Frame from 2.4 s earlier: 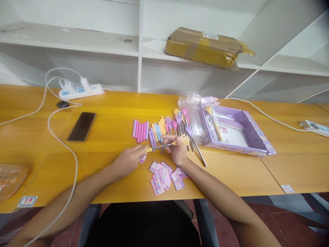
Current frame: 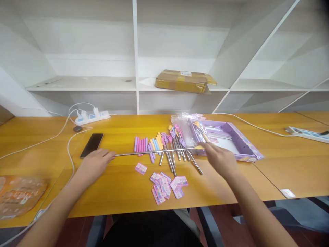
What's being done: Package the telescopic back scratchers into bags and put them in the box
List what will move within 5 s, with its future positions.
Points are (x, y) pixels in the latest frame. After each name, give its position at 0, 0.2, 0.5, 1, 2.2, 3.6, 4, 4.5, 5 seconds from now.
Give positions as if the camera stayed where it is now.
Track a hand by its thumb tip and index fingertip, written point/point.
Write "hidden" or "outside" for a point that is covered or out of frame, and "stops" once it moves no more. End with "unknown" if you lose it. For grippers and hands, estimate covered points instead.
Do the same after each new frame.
yellow telescopic back scratcher: (154, 152) (159, 154) (164, 156) (166, 158) (152, 164) (167, 155) (153, 168) (152, 172) (151, 168)
left hand: (111, 156)/(111, 157) (99, 159)/(100, 159) (103, 162)/(103, 160) (108, 167)/(111, 165) (120, 169)/(117, 172) (107, 163)/(103, 165) (137, 171)/(137, 168) (139, 176)/(140, 175) (127, 172)/(125, 173)
right hand: (213, 149)/(203, 144) (234, 151)/(225, 145) (233, 152)/(232, 149) (226, 156)/(227, 157) (190, 163)/(191, 166) (233, 153)/(233, 157) (183, 167)/(181, 168) (170, 170)/(172, 174) (179, 167)/(180, 171)

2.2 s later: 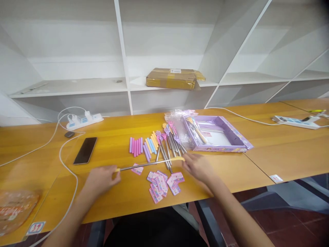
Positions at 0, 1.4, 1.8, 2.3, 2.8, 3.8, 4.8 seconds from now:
yellow telescopic back scratcher: (148, 164) (161, 154) (148, 168) (148, 172) (147, 169) (167, 161) (150, 168)
left hand: (116, 172)/(113, 175) (101, 168)/(98, 170) (133, 172)/(133, 170) (135, 177)/(136, 176) (123, 175)/(121, 176) (95, 171)/(92, 174) (131, 174)/(131, 177)
right hand: (185, 159)/(186, 162) (224, 146)/(225, 150) (179, 164)/(177, 166) (165, 169)/(168, 172) (174, 165)/(175, 168) (238, 156)/(235, 154) unknown

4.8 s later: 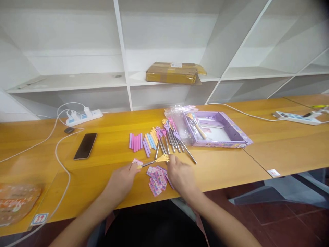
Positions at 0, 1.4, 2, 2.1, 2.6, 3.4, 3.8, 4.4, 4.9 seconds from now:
yellow telescopic back scratcher: (149, 163) (143, 138) (146, 142) (147, 143) (164, 132) (146, 151) (146, 152) (139, 146) (130, 145)
clear plastic bag: hidden (188, 108) (136, 130) (137, 130) (109, 126) (110, 129) (108, 129) (112, 126) (104, 129)
left hand: (130, 169)/(130, 173) (137, 149)/(140, 149) (149, 159)/(149, 161) (150, 160)/(150, 163) (132, 143)/(133, 145) (126, 139)/(126, 142) (128, 141)/(128, 142) (128, 141)/(127, 142) (114, 135)/(116, 136)

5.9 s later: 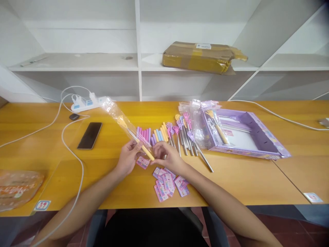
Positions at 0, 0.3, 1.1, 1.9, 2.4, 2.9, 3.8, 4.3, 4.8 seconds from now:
yellow telescopic back scratcher: (136, 139) (143, 136) (139, 133) (142, 137) (159, 148) (150, 178) (144, 186) (142, 192) (147, 192)
clear plastic bag: (124, 123) (139, 129) (136, 129) (138, 131) (160, 142) (149, 177) (144, 181) (141, 188) (147, 188)
pink label card: (143, 163) (143, 163) (143, 163) (143, 163) (143, 163) (143, 163) (150, 162) (161, 153) (157, 146)
left hand: (143, 143)/(144, 144) (150, 150)/(150, 149) (153, 154)/(150, 146) (155, 157)/(151, 151) (159, 172)/(163, 164) (146, 145)/(146, 139) (142, 147)/(140, 144) (141, 141)/(142, 144) (150, 150)/(152, 148)
right hand: (150, 165)/(154, 150) (149, 167)/(151, 148) (155, 153)/(157, 155) (155, 152)/(155, 153) (160, 146)/(158, 144) (148, 180)/(149, 176) (151, 167)/(149, 159) (162, 150)/(156, 148) (160, 148)/(157, 146)

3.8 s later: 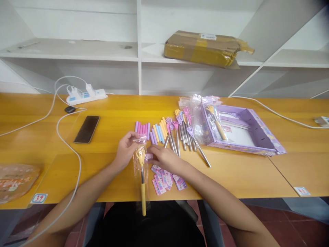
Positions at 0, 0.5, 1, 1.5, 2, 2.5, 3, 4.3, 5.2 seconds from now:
yellow telescopic back scratcher: (142, 180) (140, 186) (146, 186) (145, 186) (144, 186) (144, 187) (147, 183) (152, 166) (214, 114)
clear plastic bag: (142, 175) (139, 182) (146, 182) (144, 182) (144, 182) (144, 183) (146, 180) (150, 162) (212, 111)
pink label card: (149, 157) (162, 148) (156, 141) (152, 142) (151, 144) (151, 145) (152, 142) (139, 129) (207, 96)
left hand: (140, 142)/(138, 139) (139, 136)/(140, 139) (149, 145)/(150, 142) (150, 146)/(149, 141) (149, 146)/(149, 141) (149, 145)/(148, 139) (150, 147)/(146, 143) (146, 140)/(144, 139) (139, 137)/(142, 137)
right hand: (149, 161)/(147, 154) (161, 145)/(154, 143) (159, 143)/(156, 140) (159, 143)/(152, 137) (156, 146)/(153, 142) (158, 143)/(153, 142) (161, 141)/(154, 138) (154, 163)/(152, 157) (215, 121)/(216, 117)

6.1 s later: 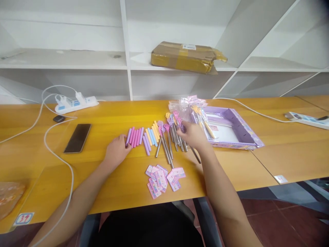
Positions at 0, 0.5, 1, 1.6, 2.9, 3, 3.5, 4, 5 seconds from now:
purple handle grip: (129, 137) (126, 133) (141, 140) (138, 144) (129, 145) stops
metal scratcher rod with purple claw: (191, 146) (168, 140) (167, 130) (165, 133) (159, 134) (159, 133) (159, 133) (155, 135) (148, 140)
left hand: (129, 143)/(126, 138) (125, 140)/(124, 145) (135, 146)/(137, 146) (136, 146)/(137, 147) (133, 146)/(135, 147) (132, 145)/(134, 146) (132, 146)/(134, 144) (130, 146)/(130, 141) (131, 147)/(130, 139)
right hand: (179, 129)/(182, 132) (180, 120)/(180, 121) (184, 120)/(182, 120) (186, 119)/(183, 120) (177, 124)/(176, 125) (176, 125)/(175, 126) (175, 126)/(176, 126) (169, 129)/(171, 128) (155, 147)/(159, 137)

